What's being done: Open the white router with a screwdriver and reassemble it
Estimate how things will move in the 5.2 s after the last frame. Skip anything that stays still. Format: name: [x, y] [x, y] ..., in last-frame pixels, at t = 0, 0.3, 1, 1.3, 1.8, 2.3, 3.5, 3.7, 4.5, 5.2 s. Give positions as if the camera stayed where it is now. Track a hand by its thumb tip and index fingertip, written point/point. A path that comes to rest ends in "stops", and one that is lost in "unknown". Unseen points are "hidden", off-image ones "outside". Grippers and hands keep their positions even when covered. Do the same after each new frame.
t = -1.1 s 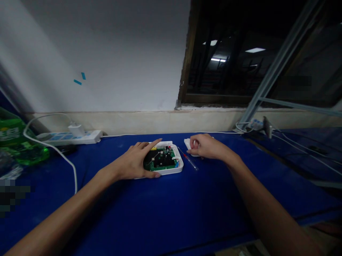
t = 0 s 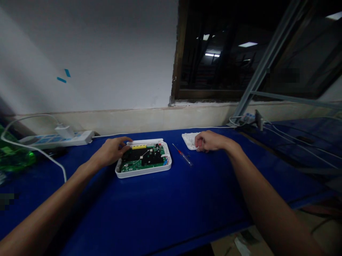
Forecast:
white router housing: [144, 159] [144, 159] [145, 159] [146, 158] [155, 165] [151, 161] [158, 152] stops
green circuit board: [144, 157] [144, 157] [145, 157] [146, 157] [155, 162] [152, 161] [158, 151] [159, 150] stops
small red and clear screwdriver: [182, 155] [183, 155] [193, 133] [187, 138] [183, 144] [180, 141] [189, 144] [184, 138] [186, 140] [190, 153]
blue taped antenna tab: [165, 161] [166, 161] [167, 160] [167, 160] [173, 155] [171, 161] [175, 154] stops
left hand: [130, 146]/[132, 142] [130, 145]/[132, 142] [130, 145]/[132, 142] [129, 147]/[132, 142] [163, 166]/[161, 146] [153, 181]/[162, 149] [161, 166]/[157, 140] [161, 165]/[158, 142] [161, 165]/[158, 143] [158, 166]/[165, 140]
right hand: [197, 150]/[198, 148] [185, 163]/[189, 154] [195, 142]/[195, 133] [190, 147]/[183, 137] [181, 150]/[182, 145] [179, 143]/[179, 149] [186, 145]/[186, 147] [179, 138]/[179, 139] [184, 139]/[179, 138] [190, 152]/[188, 156]

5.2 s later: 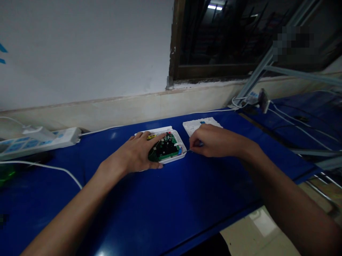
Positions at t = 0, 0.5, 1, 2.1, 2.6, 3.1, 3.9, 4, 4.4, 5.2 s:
white router housing: [161, 146] [159, 152] [159, 154] [155, 156] [155, 156] [155, 157] [155, 157] [155, 158] [156, 160] [156, 163]
green circuit board: [162, 146] [161, 151] [159, 150] [155, 153] [155, 153] [155, 154] [156, 154] [156, 155] [156, 157] [157, 160]
small red and clear screwdriver: [194, 147] [194, 152] [194, 152] hidden hidden [189, 161] hidden hidden hidden hidden
left hand: [162, 165]/[166, 134] [161, 170]/[167, 135] [155, 164]/[164, 134] [147, 167]/[156, 138] [147, 169]/[155, 144] [147, 168]/[153, 146] [147, 169]/[153, 148] [148, 169]/[152, 148] [152, 172]/[155, 148] [139, 149]/[151, 148]
right hand: [195, 148]/[194, 152] [192, 154]/[189, 156] [189, 154]/[187, 155] [183, 146]/[179, 144] [170, 144]/[172, 149] [167, 141]/[166, 142] [165, 141]/[165, 144] [165, 141]/[165, 144] [168, 142]/[166, 144] [169, 146]/[168, 147]

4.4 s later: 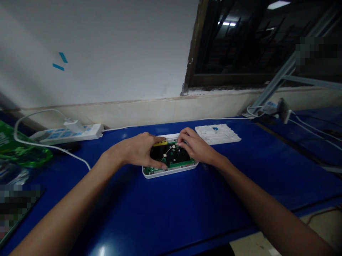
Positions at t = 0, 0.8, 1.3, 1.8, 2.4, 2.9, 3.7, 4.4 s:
green circuit board: [169, 156] [170, 158] [169, 153] [169, 148] [171, 148] [165, 155] [169, 142] [169, 152]
left hand: [166, 168]/[169, 147] [154, 146]/[164, 147] [161, 148]/[161, 143] [162, 142]/[165, 135] [154, 150]/[163, 128] [155, 132]/[159, 131] [163, 133]/[165, 134] [167, 140]/[163, 146]
right hand: [181, 143]/[179, 145] [182, 146]/[182, 148] [183, 145]/[184, 137] [182, 158]/[174, 144] [179, 153]/[172, 145] [185, 154]/[170, 148] [179, 144]/[179, 146] [186, 144]/[184, 133]

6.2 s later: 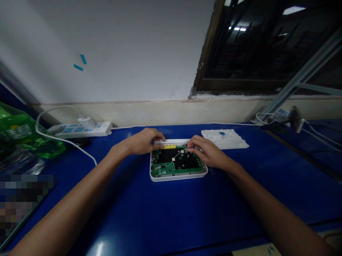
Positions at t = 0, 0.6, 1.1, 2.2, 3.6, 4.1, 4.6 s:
left hand: [163, 146]/[166, 142] [162, 147]/[164, 144] [158, 162]/[164, 146] [154, 170]/[165, 152] [165, 169]/[163, 145] [167, 187]/[165, 144] [167, 187]/[165, 143]

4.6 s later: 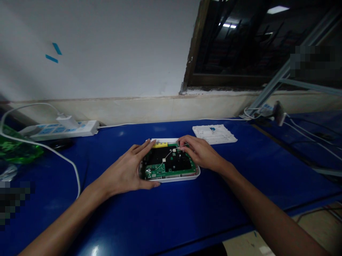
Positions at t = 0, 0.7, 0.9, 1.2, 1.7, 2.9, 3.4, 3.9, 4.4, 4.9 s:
left hand: [157, 186]/[155, 140] [157, 184]/[157, 143] [157, 186]/[155, 145] [158, 186]/[155, 146] [153, 171]/[156, 144] [157, 168]/[159, 146] [166, 180]/[164, 154] [165, 182]/[167, 156] [177, 178]/[178, 151] [177, 163]/[179, 149]
right hand: [182, 148]/[181, 148] [181, 150]/[180, 151] [181, 149]/[181, 152] [180, 150]/[180, 152] [180, 151]/[180, 151] [181, 148]/[179, 141] [184, 151]/[186, 149] [188, 154]/[192, 150] [208, 138]/[209, 135] [216, 131]/[214, 128]

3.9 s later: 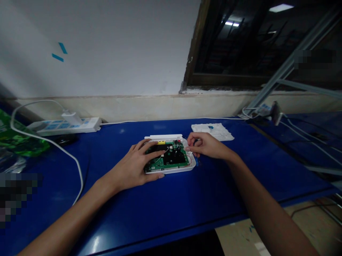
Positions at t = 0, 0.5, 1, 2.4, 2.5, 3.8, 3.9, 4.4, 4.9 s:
white router cover: [213, 132] [213, 132] [212, 132] [149, 132] [148, 132] [147, 138] [147, 139] [151, 142] [151, 146]
blue taped antenna tab: hidden hidden hidden hidden hidden [184, 143] [181, 138] [182, 135] [173, 139]
left hand: [163, 176]/[166, 152] [175, 171]/[177, 147] [175, 158]/[177, 145] [133, 127]/[138, 122] [132, 127]/[136, 121] [131, 127]/[136, 124] [132, 127]/[136, 124] [137, 133]/[140, 129] [137, 138]/[142, 122]
right hand: [186, 150]/[190, 146] [206, 136]/[207, 133] [214, 130]/[212, 127] [183, 153]/[187, 151] [183, 152]/[186, 153] [186, 143]/[183, 136] [184, 141]/[184, 136] [182, 139]/[182, 135] [178, 142]/[176, 142]

